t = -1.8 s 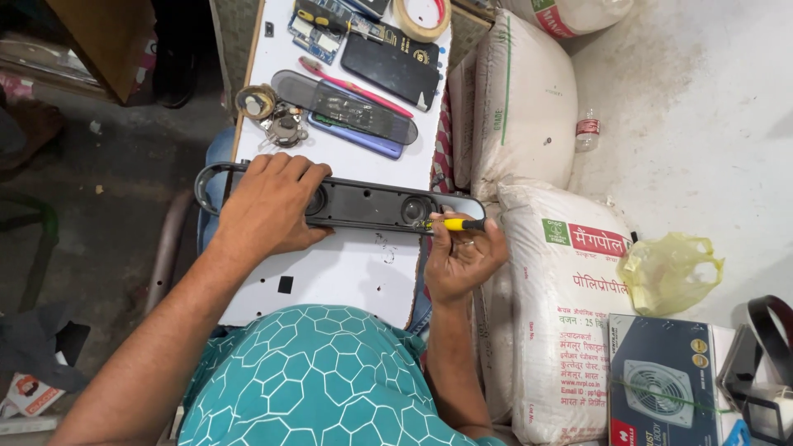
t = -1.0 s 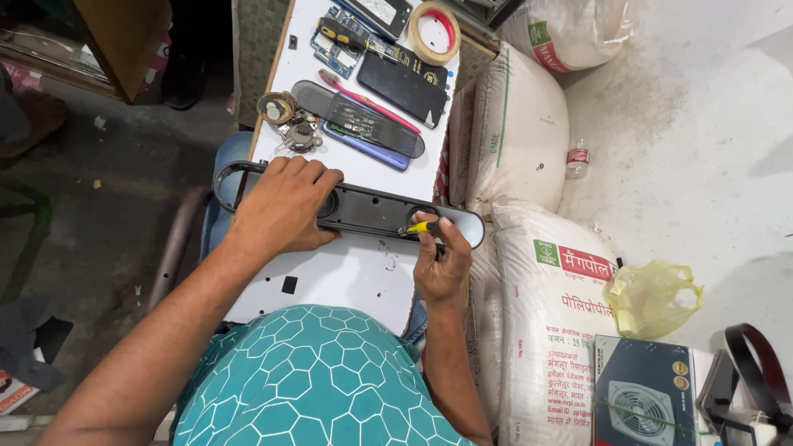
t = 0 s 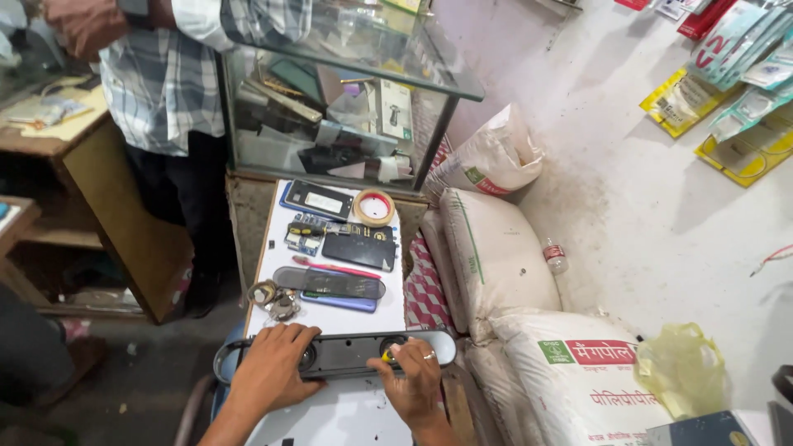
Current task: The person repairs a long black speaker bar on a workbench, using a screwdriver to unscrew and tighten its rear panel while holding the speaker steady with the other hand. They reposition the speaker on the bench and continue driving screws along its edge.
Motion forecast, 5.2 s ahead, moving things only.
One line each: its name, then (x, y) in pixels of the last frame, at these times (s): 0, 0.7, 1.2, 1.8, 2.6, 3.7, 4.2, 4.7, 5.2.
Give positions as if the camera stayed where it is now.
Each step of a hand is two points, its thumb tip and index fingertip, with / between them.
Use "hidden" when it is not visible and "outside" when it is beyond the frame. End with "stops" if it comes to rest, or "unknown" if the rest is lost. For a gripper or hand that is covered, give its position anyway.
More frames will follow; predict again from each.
yellow and black screwdriver: (388, 357) (386, 352) (389, 345) (388, 341) (393, 351) (391, 345) (394, 345) (399, 345) (400, 352)
right hand: (369, 359)/(393, 345) (381, 352)/(393, 337) (379, 360)/(402, 330) (384, 357)/(403, 326) (379, 359)/(407, 332) (381, 362)/(412, 336) (389, 350)/(407, 332) (396, 348)/(416, 336) (394, 358)/(415, 343)

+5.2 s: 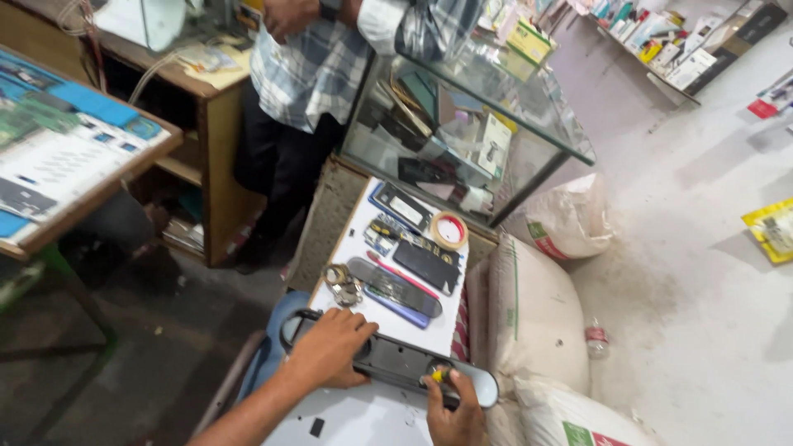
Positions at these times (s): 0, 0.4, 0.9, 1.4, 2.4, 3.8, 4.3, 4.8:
yellow and black screwdriver: (437, 377) (438, 374) (435, 367) (433, 365) (435, 371) (483, 352) (459, 349) (452, 351)
right hand: (428, 380)/(457, 374) (428, 373)/(459, 368) (428, 366)/(454, 356) (425, 365)/(451, 358) (426, 371)/(455, 362) (481, 353)/(511, 341) (453, 350)/(491, 339) (443, 347)/(481, 333)

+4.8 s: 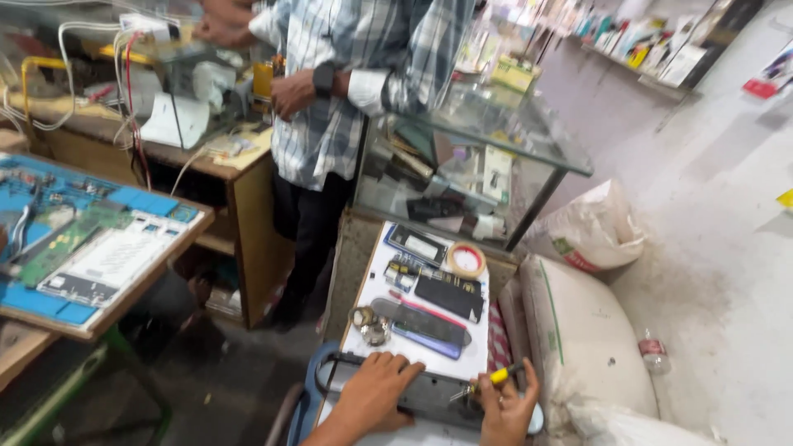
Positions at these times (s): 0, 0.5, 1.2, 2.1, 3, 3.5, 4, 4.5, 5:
long black speaker bar: (426, 394) (426, 384) (430, 378) (424, 376) (424, 376) (424, 376) (425, 386) (426, 378) (417, 383)
yellow and black screwdriver: (496, 377) (491, 371) (495, 368) (556, 361) (544, 388) (493, 351) (506, 356) (488, 347) (473, 361)
left hand: (408, 420)/(421, 361) (411, 417)/(420, 359) (410, 408)/(425, 354) (232, 314)/(270, 271) (184, 361)/(248, 317) (271, 347)/(350, 313) (406, 406)/(401, 347) (398, 403)/(401, 349) (387, 408)/(397, 357)
right hand: (485, 373)/(523, 355) (482, 375)/(519, 355) (485, 370)/(524, 351) (566, 367)/(564, 358) (551, 373)/(549, 365) (504, 360)/(501, 347) (494, 352)/(541, 344) (475, 352)/(517, 332) (458, 365)/(502, 346)

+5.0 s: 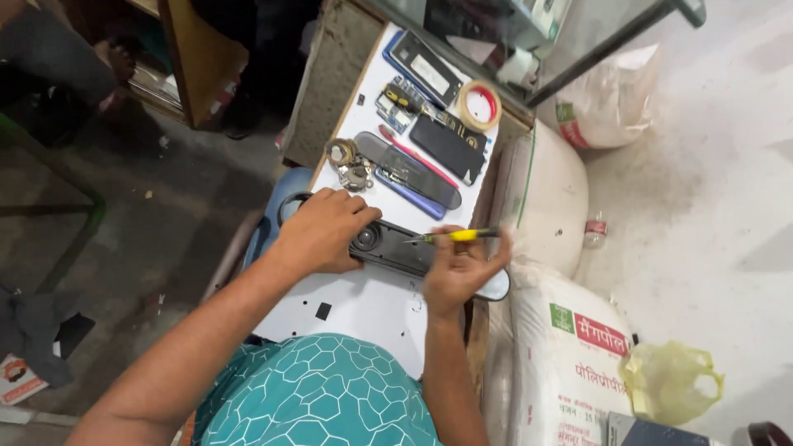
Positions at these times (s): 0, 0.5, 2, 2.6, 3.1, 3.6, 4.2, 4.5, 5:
long black speaker bar: (393, 247) (401, 257) (399, 247) (403, 248) (398, 251) (402, 252) (404, 250) (404, 252) (406, 258)
yellow and black screwdriver: (460, 235) (413, 262) (386, 249) (388, 249) (392, 255) (387, 251) (392, 248) (391, 249) (391, 256)
right hand: (441, 236)/(497, 227) (399, 265)/(434, 259) (377, 250)/(400, 246) (374, 252)/(397, 251) (376, 255)/(401, 253) (379, 256)/(401, 250) (377, 251)/(402, 248) (378, 256)/(403, 250) (380, 259)/(405, 258)

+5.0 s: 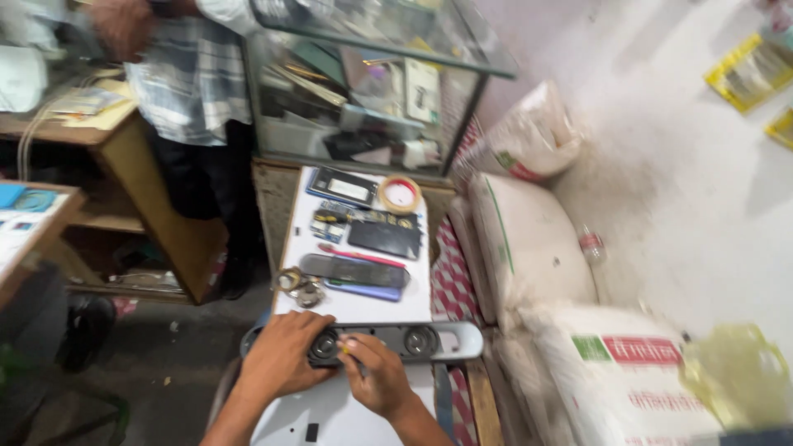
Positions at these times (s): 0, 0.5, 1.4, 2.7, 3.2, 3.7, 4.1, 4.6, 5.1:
long black speaker bar: (364, 343) (364, 334) (351, 339) (361, 335) (358, 319) stops
yellow and black screwdriver: (343, 348) (346, 336) (348, 344) (347, 332) (349, 315) stops
left hand: (333, 370)/(331, 313) (332, 363)/(329, 309) (330, 376)/(323, 317) (329, 368)/(325, 311) (329, 351)/(325, 296) (330, 348)/(324, 295) (334, 354)/(321, 297) stops
right hand: (339, 355)/(352, 345) (343, 345)/(353, 331) (347, 353)/(357, 338) (340, 340)/(353, 321) (340, 322)/(354, 301) (339, 319)/(350, 303) (336, 322)/(347, 308) (339, 325)/(349, 310) (343, 324)/(351, 305)

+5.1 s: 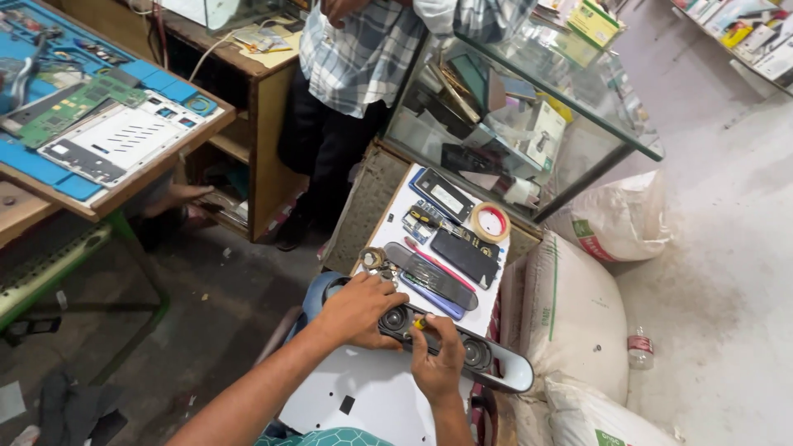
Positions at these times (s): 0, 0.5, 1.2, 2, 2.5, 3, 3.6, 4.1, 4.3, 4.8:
left hand: (396, 350)/(403, 297) (395, 350)/(400, 296) (381, 354)/(400, 298) (386, 341)/(401, 295) (380, 341)/(397, 292) (381, 351)/(396, 303) (379, 352)/(392, 305) (392, 347)/(399, 302) (381, 341)/(389, 303) (387, 345)/(395, 299)

